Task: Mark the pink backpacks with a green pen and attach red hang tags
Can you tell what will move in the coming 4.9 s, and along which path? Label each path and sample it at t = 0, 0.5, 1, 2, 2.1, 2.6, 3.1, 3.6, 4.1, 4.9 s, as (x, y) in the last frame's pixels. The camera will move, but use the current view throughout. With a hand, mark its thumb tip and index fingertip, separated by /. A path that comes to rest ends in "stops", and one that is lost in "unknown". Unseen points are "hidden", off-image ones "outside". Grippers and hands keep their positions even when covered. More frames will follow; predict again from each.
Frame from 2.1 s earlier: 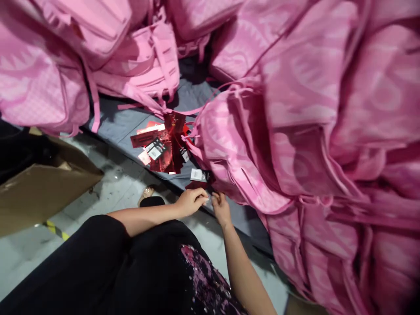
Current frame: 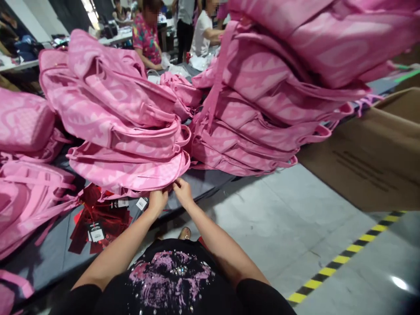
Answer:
red hang tag: (168, 189) (175, 186) (171, 200) (172, 196) (175, 194) (169, 203) (171, 203) (165, 205) stops
left hand: (166, 187)/(169, 187) (172, 187)/(173, 190) (163, 195)/(166, 192) (171, 193)/(175, 190) (170, 194)/(176, 190) (170, 194)/(171, 191) (174, 192)/(168, 190) (170, 196)/(160, 194) (171, 194)/(162, 195) (161, 196)/(159, 196)
right hand: (173, 184)/(169, 183) (183, 174)/(180, 175) (187, 191)/(188, 191) (175, 192)/(177, 190) (176, 189)/(180, 187) (171, 188)/(173, 189) unknown

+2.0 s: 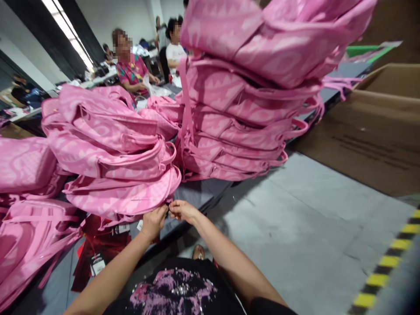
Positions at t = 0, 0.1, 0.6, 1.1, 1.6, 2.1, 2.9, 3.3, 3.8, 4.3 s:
red hang tag: (165, 215) (168, 212) (164, 223) (166, 223) (161, 225) (159, 228) (158, 225) (156, 222) (168, 219) hidden
left hand: (164, 212)/(169, 208) (164, 213)/(170, 208) (164, 213)/(165, 210) (167, 210)/(163, 209) (164, 215)/(156, 214) (165, 213)/(157, 215) (155, 216)/(154, 216) (155, 219)/(159, 217) (167, 215)/(170, 213) (173, 214)/(175, 212)

